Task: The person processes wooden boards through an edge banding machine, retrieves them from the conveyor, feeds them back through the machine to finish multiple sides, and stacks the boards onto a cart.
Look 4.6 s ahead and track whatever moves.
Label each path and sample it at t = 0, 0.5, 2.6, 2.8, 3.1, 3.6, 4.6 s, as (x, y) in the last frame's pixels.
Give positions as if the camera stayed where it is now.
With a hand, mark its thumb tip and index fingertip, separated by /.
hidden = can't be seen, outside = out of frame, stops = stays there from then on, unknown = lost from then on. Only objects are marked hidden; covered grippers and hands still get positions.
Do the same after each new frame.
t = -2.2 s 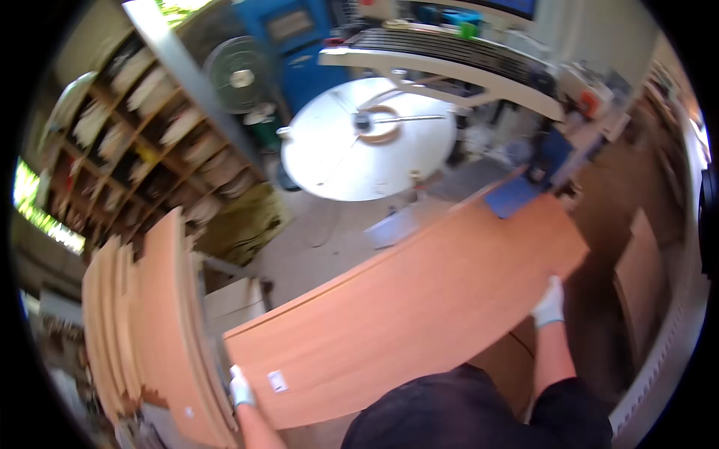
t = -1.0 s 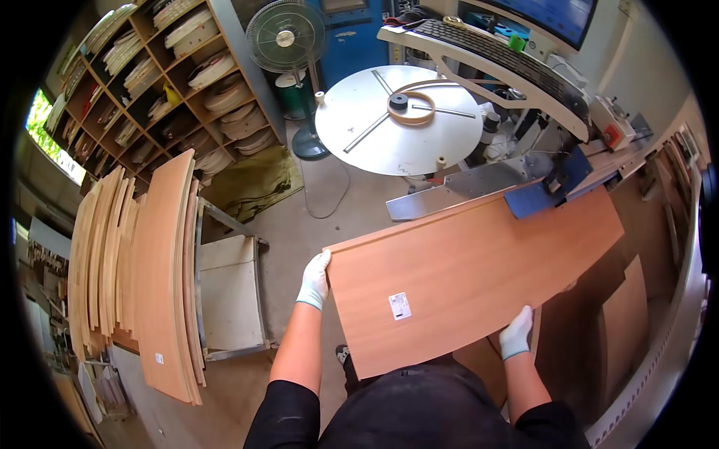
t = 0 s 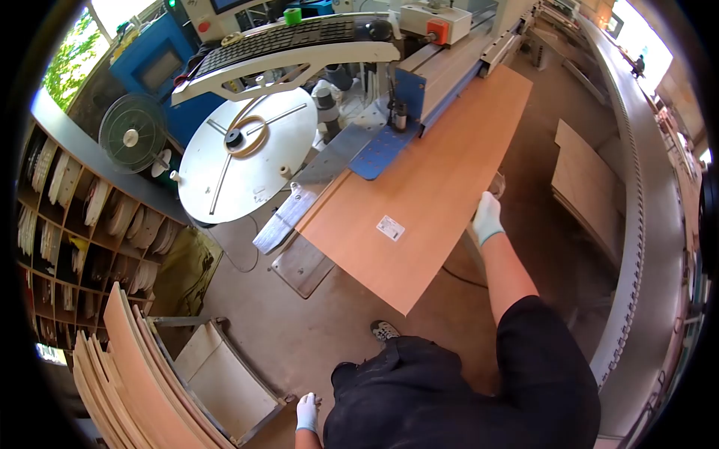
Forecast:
long wooden board with white label: (433, 185) (472, 149) hidden hidden hidden hidden hidden
left hand: (314, 391)/(319, 394) (333, 363)/(334, 365) unknown
right hand: (483, 190)/(478, 186) (440, 263)/(433, 250) unknown

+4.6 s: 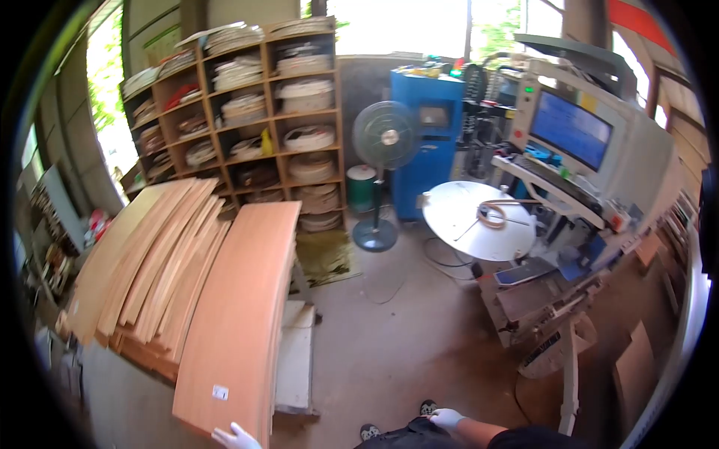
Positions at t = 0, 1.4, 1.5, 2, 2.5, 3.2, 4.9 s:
long wooden board with white label: (242, 303) (242, 303) (242, 303) (254, 313) (251, 344) (291, 404) (481, 432)
left hand: (230, 425)/(214, 427) (217, 413)/(197, 404) (205, 403)/(186, 393) (192, 396)/(182, 388) (205, 447)/(196, 433) outside (436, 439)/(451, 434)
right hand: (428, 415)/(430, 415) (401, 390)/(398, 391) (383, 407)/(382, 407) (277, 419)/(279, 408) outside outside unknown

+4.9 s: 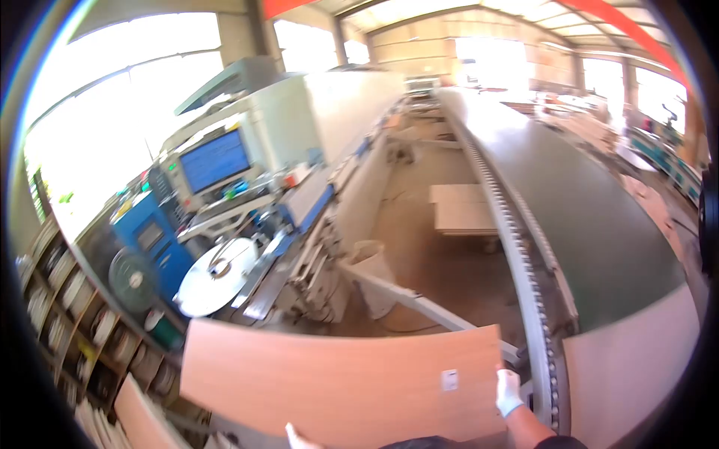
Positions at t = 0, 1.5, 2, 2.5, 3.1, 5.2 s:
long wooden board with white label: (337, 387) hidden hidden hidden (307, 316) (381, 214)

